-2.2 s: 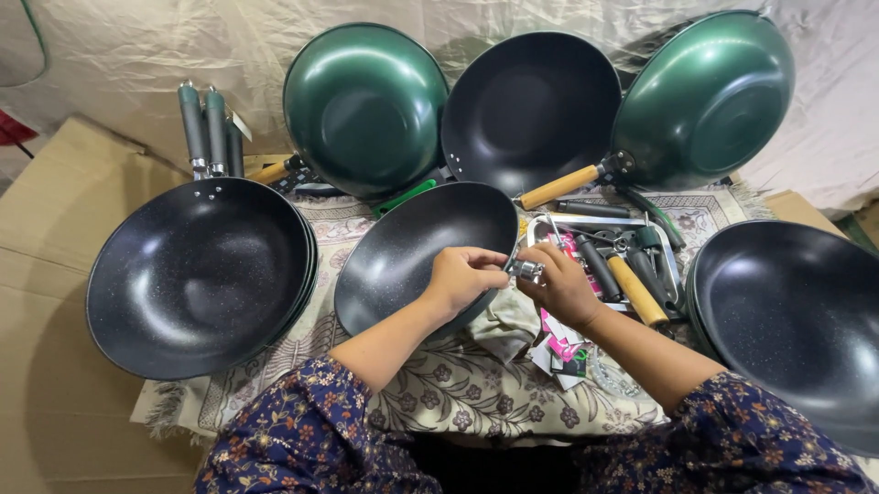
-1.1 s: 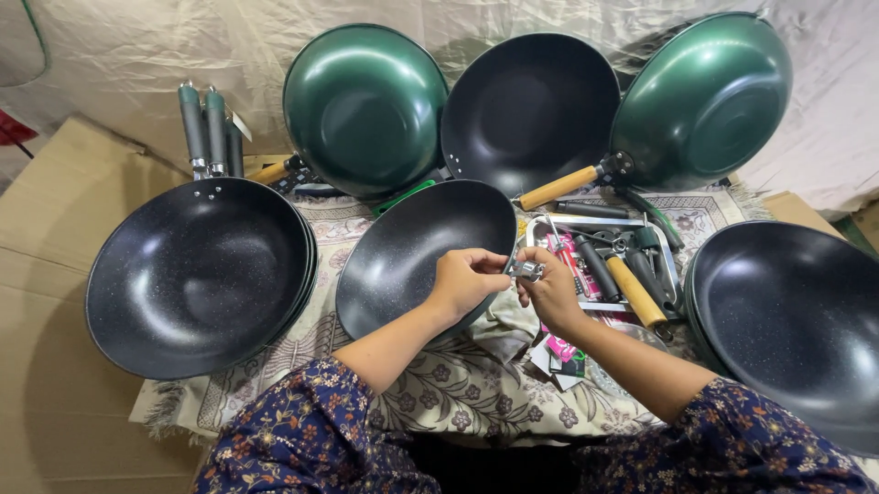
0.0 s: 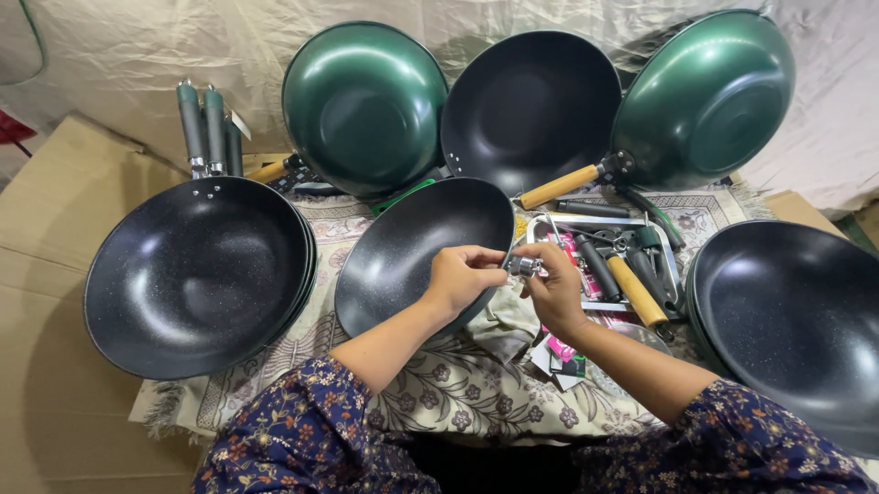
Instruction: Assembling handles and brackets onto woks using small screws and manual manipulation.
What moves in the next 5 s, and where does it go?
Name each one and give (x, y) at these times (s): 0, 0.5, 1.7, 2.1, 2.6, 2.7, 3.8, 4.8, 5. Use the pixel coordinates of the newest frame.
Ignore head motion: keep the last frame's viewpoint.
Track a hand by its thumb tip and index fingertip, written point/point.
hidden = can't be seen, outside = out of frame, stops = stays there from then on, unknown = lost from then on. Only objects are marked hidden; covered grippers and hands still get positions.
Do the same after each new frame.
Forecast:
black speckled wok without handle: (424, 258) (427, 259) (423, 276) (423, 292) (420, 295) (421, 295) (431, 303) (444, 306) (446, 305)
chrome handle bracket: (525, 265) (528, 269) hidden hidden hidden hidden (456, 198) (375, 222) (374, 221)
left hand: (514, 278)/(502, 256) (513, 282)/(507, 258) (513, 302)/(509, 265) (468, 264)/(478, 233) (438, 254)/(449, 207) (437, 253)/(447, 207) (395, 231)/(395, 215) (367, 254)/(360, 266) (363, 256)/(361, 266)
right hand: (523, 266)/(515, 252) (524, 265)/(519, 256) (513, 284)/(521, 269) (512, 262)/(513, 246) (496, 315)/(529, 324) (507, 311)/(527, 319) (514, 323)/(533, 309) (525, 261)/(531, 255) (529, 267)/(527, 245)

